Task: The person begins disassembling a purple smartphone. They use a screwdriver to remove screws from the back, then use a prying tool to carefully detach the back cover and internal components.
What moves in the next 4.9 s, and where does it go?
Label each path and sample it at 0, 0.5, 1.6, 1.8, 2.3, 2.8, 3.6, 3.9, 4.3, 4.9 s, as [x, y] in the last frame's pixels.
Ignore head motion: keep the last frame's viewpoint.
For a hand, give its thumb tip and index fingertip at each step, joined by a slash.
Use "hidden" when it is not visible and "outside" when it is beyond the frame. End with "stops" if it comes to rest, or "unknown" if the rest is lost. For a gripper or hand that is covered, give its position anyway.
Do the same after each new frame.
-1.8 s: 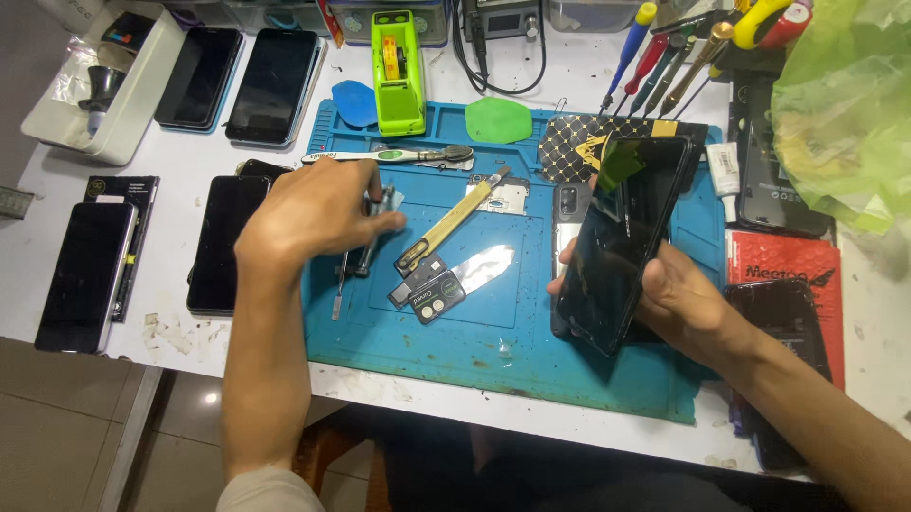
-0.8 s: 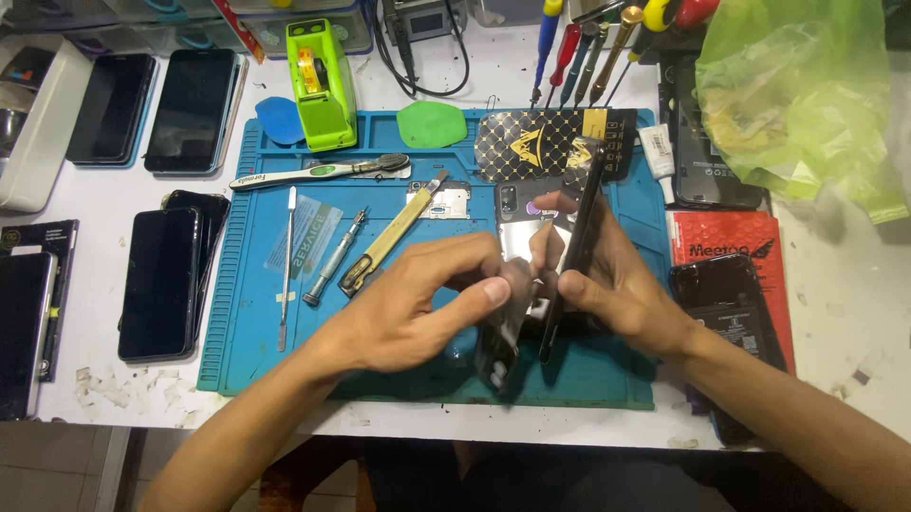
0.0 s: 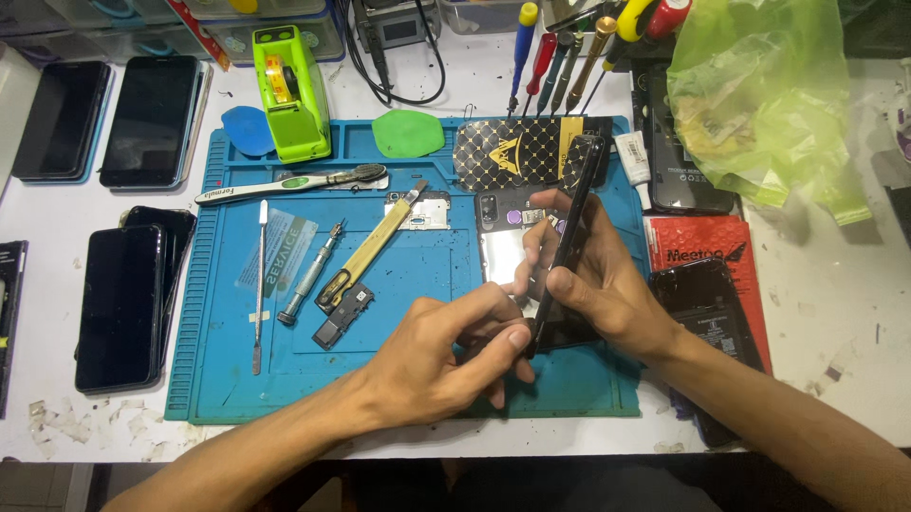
smartphone body with screen and battery: [565, 245] [555, 240] [538, 256] [517, 285] [505, 279] [514, 265] [512, 260] [519, 254] [522, 263] [519, 288]
black Vivo back cover: hidden hidden [547, 249] [527, 280] [514, 279] [521, 265] [518, 260] [524, 254] [527, 262] [523, 288]
thin metal pry tool with black handle: [491, 338] [485, 340] [480, 320] hidden hidden hidden [420, 331] [417, 332] [418, 344] [399, 344]
left hand: [524, 336]/[512, 347] [519, 337]/[508, 347] [517, 321]/[503, 340] [492, 290]/[492, 319] [447, 267]/[450, 296] [440, 251]/[436, 293] [461, 258]/[450, 302] [460, 257]/[445, 303] [461, 280]/[448, 326] [460, 273]/[445, 315]
right hand: [552, 276]/[535, 200] [535, 281]/[552, 196] [550, 290]/[544, 209] [524, 329]/[511, 233] [504, 347]/[505, 225] [503, 324]/[523, 185] [504, 309]/[518, 188] [526, 311]/[515, 185] [506, 313]/[512, 202] [523, 339]/[495, 238]

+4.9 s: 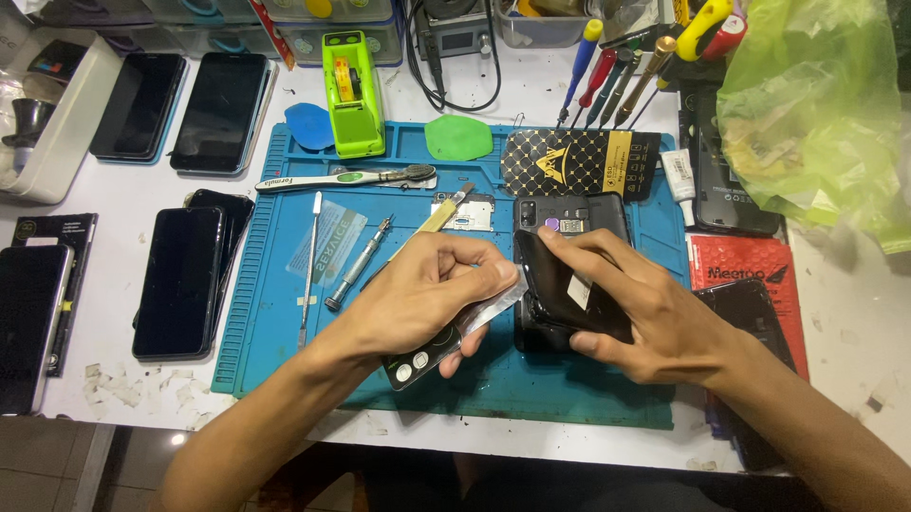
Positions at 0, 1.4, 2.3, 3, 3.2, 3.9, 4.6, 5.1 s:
smartphone body with screen and battery: [569, 289] [582, 303] [575, 309] [564, 315] [568, 314] [579, 319] [584, 321] [584, 262]
thin metal pry tool with black handle: [448, 334] [458, 287] [461, 293] hidden hidden hidden hidden [508, 251]
left hand: [516, 269]/[498, 308] [485, 254]/[490, 272] [487, 259]/[479, 279] [451, 255]/[474, 266] [449, 252]/[477, 255] [443, 276]/[479, 267] [502, 245]/[493, 272] [509, 243]/[520, 260]
right hand: [570, 338]/[548, 239] [660, 344]/[541, 273] [638, 352]/[532, 272] [606, 308]/[530, 306] [597, 304]/[528, 306] [608, 295]/[523, 335] [636, 281]/[511, 334] [645, 230]/[582, 235]

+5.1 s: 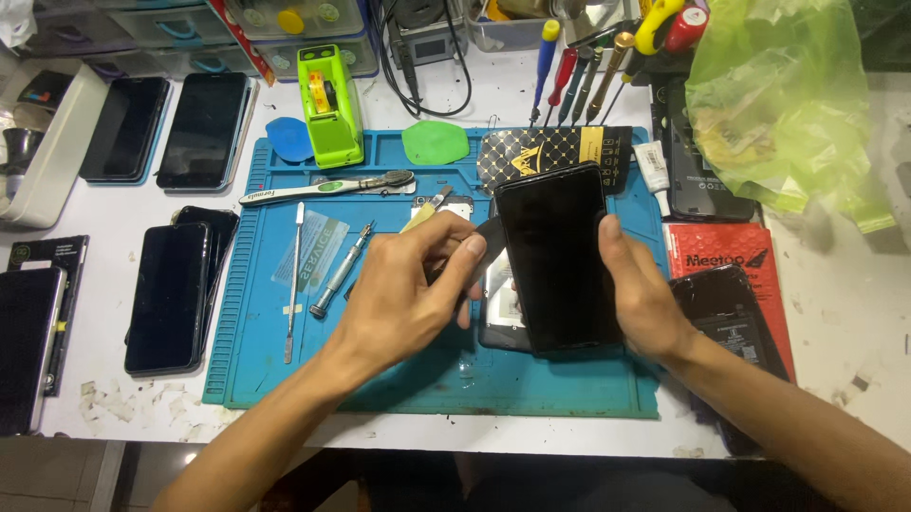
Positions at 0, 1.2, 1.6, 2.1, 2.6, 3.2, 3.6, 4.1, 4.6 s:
smartphone body with screen and battery: [561, 259] [610, 244] [611, 246] [607, 245] [601, 245] [618, 241] [618, 248] [522, 333] [513, 311]
black Vivo back cover: hidden hidden hidden hidden hidden hidden hidden [556, 322] [543, 294]
thin metal pry tool with black handle: [477, 250] [542, 330] [541, 312] [530, 309] [531, 303] [538, 320] [527, 302] [396, 276] [263, 250]
left hand: [476, 242]/[489, 259] [543, 330]/[531, 334] [539, 320]/[525, 328] [541, 306]/[542, 332] [541, 301]/[539, 326] [544, 310]/[548, 315] [520, 300]/[502, 298] [343, 169]/[337, 165] [513, 297]/[550, 281]
right hand: [616, 224]/[558, 232] [679, 209]/[670, 260] [680, 212]/[668, 264] [670, 210]/[617, 213] [664, 207]/[611, 208] [689, 191]/[563, 202] [684, 209]/[587, 181] [538, 382]/[561, 266] [529, 330]/[536, 306]

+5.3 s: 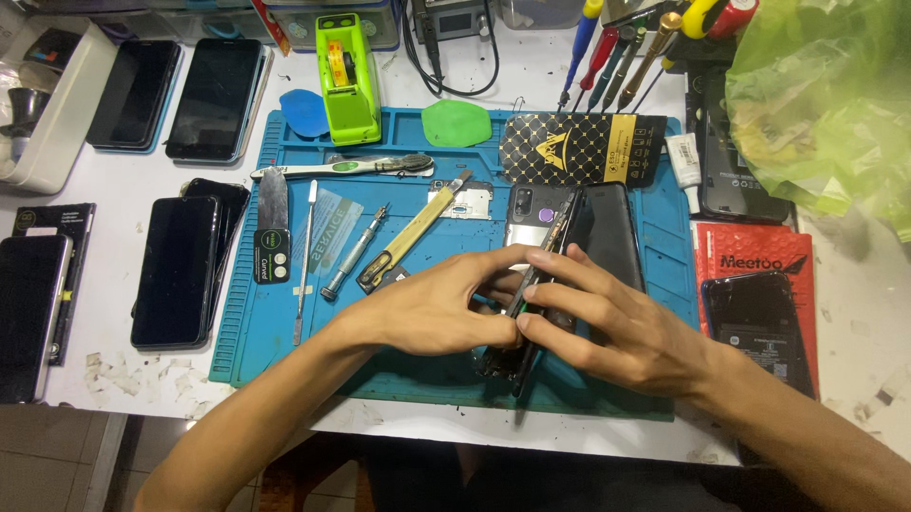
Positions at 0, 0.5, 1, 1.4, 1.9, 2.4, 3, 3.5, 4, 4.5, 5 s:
smartphone body with screen and battery: [520, 313] [518, 296] [519, 306] [525, 281] [482, 200] [541, 266] [546, 276] [550, 280] [482, 293] [461, 309] [466, 315]
black Vivo back cover: [549, 296] [554, 282] [557, 302] [571, 306] [620, 267] [644, 256] stops
left hand: [514, 328]/[571, 279] [515, 279]/[519, 295] [516, 312]/[559, 273] [521, 279]/[533, 260] [492, 196]/[472, 175] [532, 258]/[522, 255] [539, 271]/[531, 261] [538, 275]/[530, 264] [485, 253]/[492, 211] [463, 258]/[456, 230] [419, 205]/[402, 194]
right hand: [554, 338]/[526, 325] [540, 327]/[527, 285] [524, 404]/[502, 305] [538, 372]/[567, 261] [562, 325]/[541, 216] [572, 263]/[562, 231] [569, 256]/[565, 237] [567, 257]/[567, 248] [548, 300]/[551, 261] [518, 351]/[508, 310] [522, 343]/[501, 285]

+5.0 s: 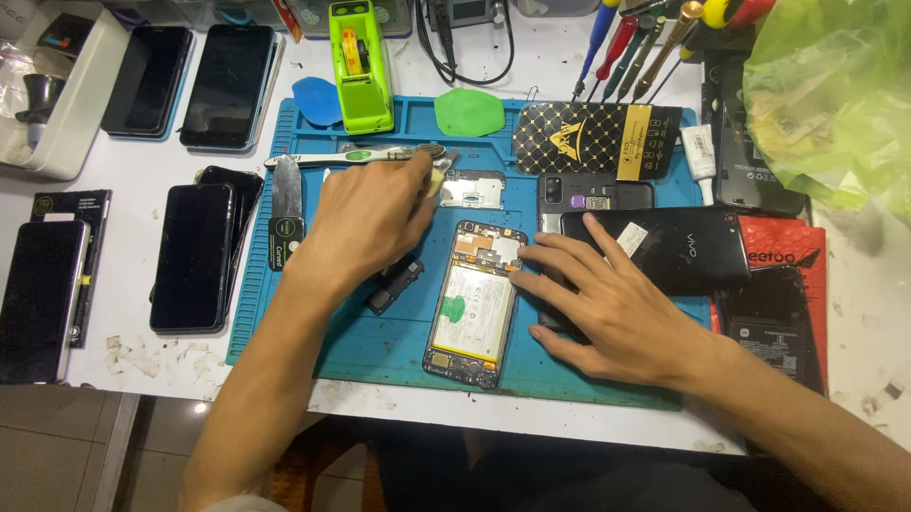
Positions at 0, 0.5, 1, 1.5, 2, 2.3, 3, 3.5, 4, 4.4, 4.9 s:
silver motherboard cover plate: [473, 189] [477, 187] [488, 225] [488, 245] [488, 241] [488, 243] [499, 213] stops
black speaker module: [394, 286] [394, 286] [394, 286] [394, 286] [394, 286] [394, 286] [393, 280] [424, 236] [485, 316] [483, 333] [485, 330]
left hand: [431, 194]/[414, 183] [458, 187]/[451, 178] [492, 202]/[483, 205] [499, 229]/[483, 212] [475, 234]/[476, 221] [470, 241]/[467, 233] [400, 285]/[415, 241] [447, 222]/[471, 200] [479, 304]/[468, 297] [468, 328]/[451, 310] [459, 347]/[462, 324]
right hand: [532, 331]/[511, 274] [534, 332]/[514, 278] [516, 328]/[516, 259] [511, 279]/[516, 235] [514, 268]/[515, 240] [513, 276]/[515, 246] [517, 277]/[510, 251] [502, 353]/[501, 239] [500, 366]/[507, 221] [506, 358]/[518, 317] [514, 347]/[524, 315]

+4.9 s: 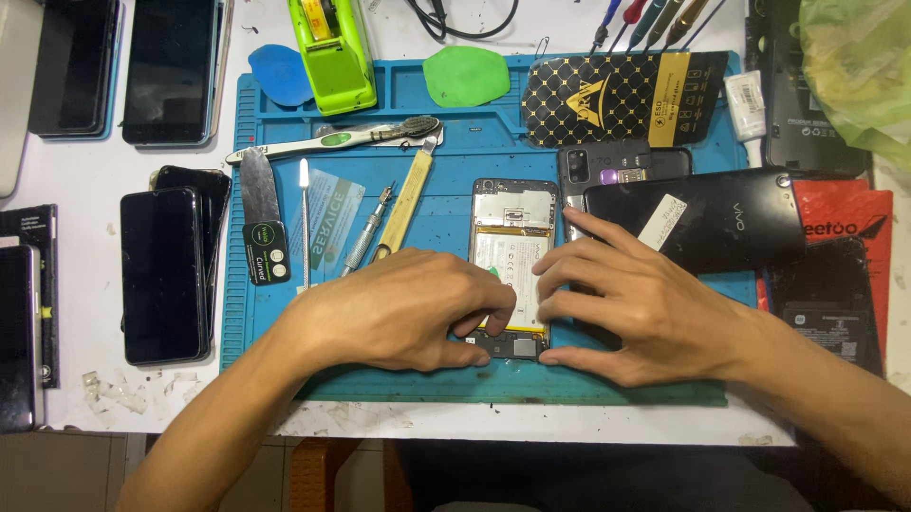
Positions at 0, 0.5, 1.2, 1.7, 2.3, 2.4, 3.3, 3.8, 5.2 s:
black speaker module: [507, 344] [508, 344] [513, 347] [513, 345] [509, 345] [507, 345] [539, 332] [527, 345] [512, 346]
left hand: [477, 360]/[478, 335] [481, 359]/[486, 339] [490, 361]/[497, 342] [489, 359]/[476, 340] [465, 358]/[474, 336] [468, 356]/[473, 339] [547, 393]/[563, 326] [495, 346]/[490, 335] [488, 346]/[475, 341]
right hand: [540, 360]/[550, 323] [544, 355]/[548, 327] [538, 373]/[549, 336] [535, 368]/[543, 338] [533, 379]/[543, 332] [533, 376]/[543, 332] [549, 319]/[548, 316] [536, 384]/[546, 327] [532, 358]/[541, 338]

